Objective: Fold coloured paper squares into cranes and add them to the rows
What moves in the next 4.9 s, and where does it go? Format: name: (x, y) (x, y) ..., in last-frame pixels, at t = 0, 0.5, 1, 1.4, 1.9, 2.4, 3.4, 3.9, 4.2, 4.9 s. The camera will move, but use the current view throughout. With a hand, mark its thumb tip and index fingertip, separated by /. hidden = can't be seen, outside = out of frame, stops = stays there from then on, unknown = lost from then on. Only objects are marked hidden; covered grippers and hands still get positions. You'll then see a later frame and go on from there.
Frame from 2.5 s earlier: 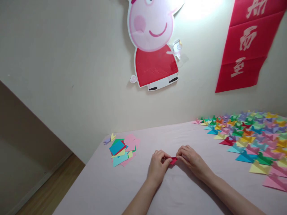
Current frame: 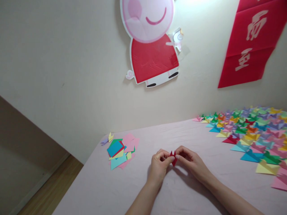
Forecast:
red paper crane: (173, 158) (172, 158) (173, 156) (174, 157) (175, 157) (176, 157) (175, 155) (175, 152) (177, 151) (178, 154)
left hand: (174, 156)/(173, 160) (172, 156)/(173, 160) (171, 155)/(171, 156) (172, 155)/(173, 157) (172, 154)/(172, 157) (174, 156)/(175, 159) (174, 155)/(174, 158) (175, 156)/(177, 164) (174, 157)/(177, 166) (175, 159)/(177, 161)
right hand: (175, 154)/(176, 158) (172, 156)/(175, 159) (174, 157)/(175, 160) (174, 157)/(176, 162) (174, 156)/(178, 162) (175, 154)/(179, 161) (175, 153)/(178, 157) (177, 150)/(180, 155) (178, 149)/(180, 154) (177, 152)/(179, 156)

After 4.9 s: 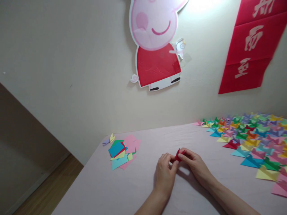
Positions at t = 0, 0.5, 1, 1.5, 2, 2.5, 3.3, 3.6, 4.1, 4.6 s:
red paper crane: (178, 156) (177, 158) (176, 159) (175, 158) (176, 159) (174, 158) (175, 159) (176, 158) (179, 162) (176, 159)
left hand: (176, 161)/(178, 164) (174, 160)/(176, 158) (172, 161)/(175, 160) (173, 161)/(174, 160) (173, 158)/(173, 161) (174, 157)/(174, 161) (175, 156)/(174, 161) (174, 159)/(176, 160) (174, 159)/(175, 162) (173, 157)/(174, 160)
right hand: (178, 154)/(180, 158) (177, 155)/(177, 158) (176, 157)/(175, 158) (177, 158)/(177, 160) (177, 158)/(175, 160) (177, 157)/(175, 160) (176, 157)/(177, 161) (177, 156)/(178, 161) (177, 157)/(178, 161) (176, 155)/(175, 155)

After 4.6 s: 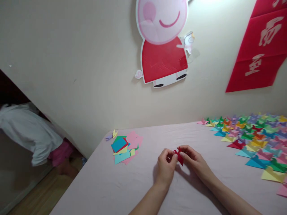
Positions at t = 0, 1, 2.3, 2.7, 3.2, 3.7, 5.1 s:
left hand: (176, 154)/(176, 158) (174, 153)/(173, 158) (176, 151)/(177, 159) (176, 151)/(177, 159) (180, 155)/(179, 161) (178, 154)/(177, 159) (176, 155)/(171, 149)
right hand: (180, 152)/(178, 152) (178, 155)/(178, 156) (180, 152)/(180, 150) (179, 152)/(181, 157) (179, 152)/(182, 156) (179, 152)/(183, 159) (178, 155)/(181, 152)

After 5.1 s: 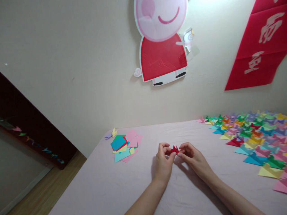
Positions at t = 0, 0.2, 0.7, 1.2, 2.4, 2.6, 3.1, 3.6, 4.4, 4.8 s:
red paper crane: (175, 151) (175, 152) (176, 155) (179, 156) (181, 154) (179, 153) (179, 151) (177, 152) (204, 121) (203, 123)
left hand: (175, 153)/(170, 147) (175, 154)/(172, 147) (181, 156)/(180, 162) (182, 159)/(182, 164) (180, 154)/(185, 161) (179, 153)/(184, 160) (176, 150)/(182, 158) (179, 157)/(181, 159) (176, 159)/(183, 160) (176, 160)/(183, 160)
right hand: (177, 153)/(180, 150) (176, 153)/(176, 150) (178, 153)/(180, 156) (179, 153)/(184, 158) (181, 148)/(182, 155) (182, 147)/(184, 153) (182, 148)/(181, 153) (179, 153)/(180, 157) (205, 121)/(208, 124) (204, 122)/(209, 126)

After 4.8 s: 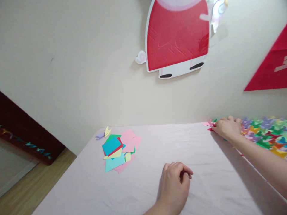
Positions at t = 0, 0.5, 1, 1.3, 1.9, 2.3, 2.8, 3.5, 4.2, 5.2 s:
left hand: (184, 175)/(194, 177) (185, 175)/(194, 177) (185, 175)/(194, 177) (182, 173)/(190, 169) (113, 153)/(113, 145) (113, 155)/(112, 148) (125, 148)/(124, 139) (128, 139)/(126, 133) (120, 165)/(122, 155) (118, 159)/(120, 156)
right hand: (213, 126)/(218, 130) (213, 126)/(218, 131) (219, 115)/(224, 114) (191, 167)/(190, 165) (190, 182)/(187, 182) (190, 182)/(188, 183) (189, 182)/(187, 184) (191, 183)/(187, 184) stops

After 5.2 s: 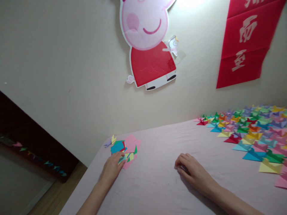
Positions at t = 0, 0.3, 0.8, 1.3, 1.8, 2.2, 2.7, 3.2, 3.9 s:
pale yellow paper square: (131, 156) (131, 156) (131, 156) (132, 157) (129, 156) (127, 156) (131, 155) (149, 160) (182, 172)
left hand: (124, 160)/(126, 157) (127, 160)/(128, 155) (128, 161)/(129, 159) (129, 160)/(129, 158) (127, 158)/(128, 159) (125, 157)/(128, 155) (133, 154)/(131, 157) (150, 164)/(149, 169) (185, 210)/(180, 178)
right hand: (180, 167)/(177, 170) (179, 167)/(178, 171) (179, 168)/(178, 171) (181, 168)/(177, 170) (180, 168)/(178, 170) (179, 167)/(178, 171) (181, 168)/(178, 170) (181, 168)/(173, 162) (190, 173)/(194, 183)

